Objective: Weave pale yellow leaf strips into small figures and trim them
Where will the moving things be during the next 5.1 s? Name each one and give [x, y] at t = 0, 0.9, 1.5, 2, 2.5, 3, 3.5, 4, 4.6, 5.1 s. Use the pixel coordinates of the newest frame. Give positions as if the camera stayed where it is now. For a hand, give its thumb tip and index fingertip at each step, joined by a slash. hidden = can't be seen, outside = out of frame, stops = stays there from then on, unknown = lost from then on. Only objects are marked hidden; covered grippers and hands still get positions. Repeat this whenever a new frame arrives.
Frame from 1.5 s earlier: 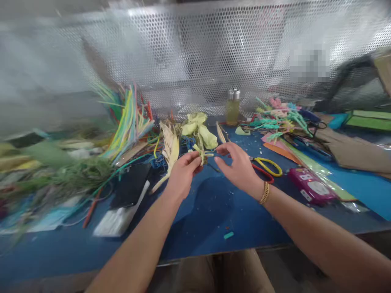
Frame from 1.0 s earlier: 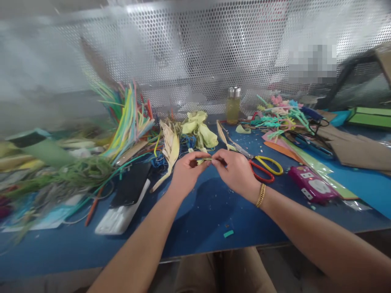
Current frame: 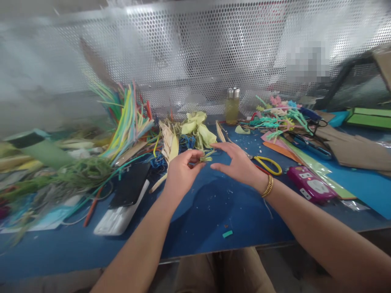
pale yellow woven leaf figure: [205, 158] [210, 154] [207, 166] [204, 164] [204, 164] [205, 163] [205, 164] [212, 164] [213, 164] [214, 160]
left hand: [206, 164]/[204, 156] [210, 158]/[209, 156] [212, 164]/[207, 163] [210, 165]/[206, 162] [213, 166]/[209, 162] [212, 166]/[208, 168] [214, 170]/[210, 170] [214, 166]/[211, 152] [211, 167]/[213, 151] [212, 163]/[210, 154]
right hand: [212, 166]/[209, 148] [215, 151]/[219, 159] [211, 158]/[216, 166] [211, 159]/[212, 157] [209, 162]/[208, 163] [211, 158]/[212, 162] [213, 156]/[214, 161] [218, 154]/[213, 163] [214, 161]/[213, 164] [216, 160]/[215, 157]

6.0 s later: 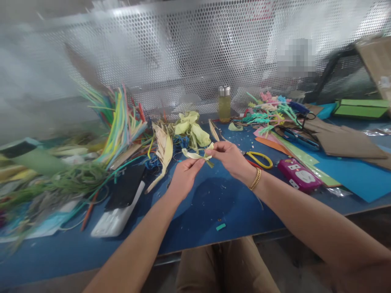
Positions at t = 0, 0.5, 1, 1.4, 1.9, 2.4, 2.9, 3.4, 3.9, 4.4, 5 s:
left hand: [206, 160]/[201, 171] [201, 161]/[193, 169] [201, 155]/[208, 166] [205, 158]/[208, 167] [201, 156]/[210, 164] [212, 166]/[210, 168] [210, 164]/[211, 167] [212, 163]/[211, 161] [208, 162]/[207, 163] [207, 161]/[203, 159] [202, 158]/[205, 159]

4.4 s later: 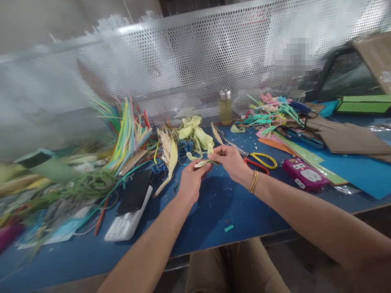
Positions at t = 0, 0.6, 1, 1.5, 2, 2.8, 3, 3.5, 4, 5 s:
pale yellow woven leaf figure: [207, 162] [211, 161] [208, 160] [201, 160] [199, 160] [209, 164] [210, 166] [212, 165] [211, 163] [212, 168]
left hand: [212, 164]/[208, 162] [207, 161]/[210, 162] [213, 164]/[208, 159] [208, 163]/[201, 161] [206, 162]/[200, 164] [212, 164]/[209, 165] [212, 168]/[209, 169] [213, 167]/[211, 166] [216, 167]/[213, 163] [219, 171]/[215, 173]
right hand: [207, 156]/[213, 154] [211, 156]/[213, 153] [209, 157]/[209, 155] [211, 164]/[213, 168] [210, 165]/[214, 169] [207, 158]/[215, 162] [208, 157]/[216, 161] [211, 153]/[216, 157] [208, 158]/[209, 160] [208, 160]/[209, 163]

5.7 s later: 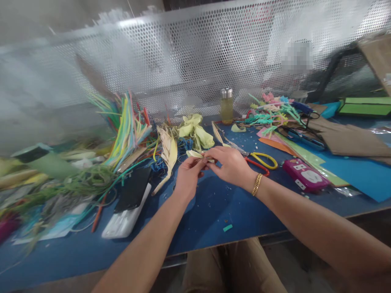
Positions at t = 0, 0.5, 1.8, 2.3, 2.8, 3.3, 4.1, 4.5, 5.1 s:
pale yellow woven leaf figure: [202, 157] [199, 156] [209, 161] [210, 165] [211, 168] [203, 155] [201, 154] [202, 156] [206, 155]
left hand: [209, 159]/[206, 159] [208, 157]/[203, 162] [211, 160]/[210, 163] [214, 166]/[208, 171] [214, 169]/[209, 173] [204, 158]/[204, 157] [206, 158]/[202, 158] [207, 159]/[206, 161] [209, 161]/[212, 162]
right hand: [210, 162]/[205, 160] [211, 160]/[207, 163] [210, 155]/[216, 160] [211, 155]/[220, 161] [210, 155]/[219, 162] [218, 140]/[214, 149] [215, 150]/[213, 158] [212, 158]/[206, 156] [209, 157]/[214, 159]

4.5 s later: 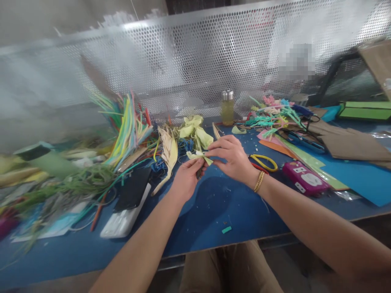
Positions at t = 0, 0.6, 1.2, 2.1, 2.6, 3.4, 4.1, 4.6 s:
pale yellow woven leaf figure: [202, 157] [206, 156] [210, 160] [210, 161] [207, 161] [207, 160] [204, 159] [209, 160]
left hand: [207, 160]/[206, 162] [209, 163]/[211, 163] [208, 160]/[209, 161] [196, 153]/[202, 161] [212, 167]/[209, 162] [212, 167]/[207, 163] [208, 164]/[206, 162] [209, 163]/[210, 165]
right hand: [212, 159]/[206, 157] [209, 159]/[214, 161] [210, 158]/[218, 162] [211, 158]/[217, 161] [212, 158]/[209, 158] [217, 151]/[215, 146] [212, 161]/[207, 159] [210, 159]/[215, 157]

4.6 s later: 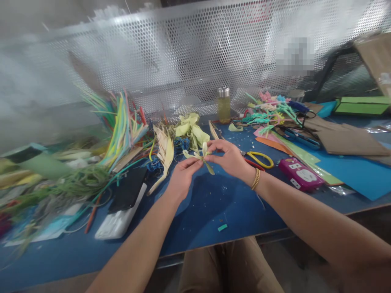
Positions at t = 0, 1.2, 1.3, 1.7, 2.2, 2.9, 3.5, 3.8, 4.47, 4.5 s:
pale yellow woven leaf figure: [203, 158] [202, 159] [204, 160] [205, 162] [203, 167] [201, 168] [204, 173] [207, 172] [203, 170] [201, 169]
left hand: [204, 162]/[205, 163] [204, 161]/[201, 161] [205, 161]/[201, 161] [206, 159]/[205, 161] [206, 167]/[202, 167] [203, 166]/[200, 167] [208, 170]/[205, 169] [210, 172]/[207, 168] [206, 170]/[200, 168] [204, 169]/[198, 167]
right hand: [204, 157]/[209, 155] [204, 152]/[210, 156] [205, 152]/[211, 156] [205, 157]/[210, 157] [201, 160]/[206, 148] [198, 162]/[204, 164] [201, 162]/[210, 166] [204, 159]/[212, 163] [204, 156]/[206, 163] [205, 154]/[204, 161]

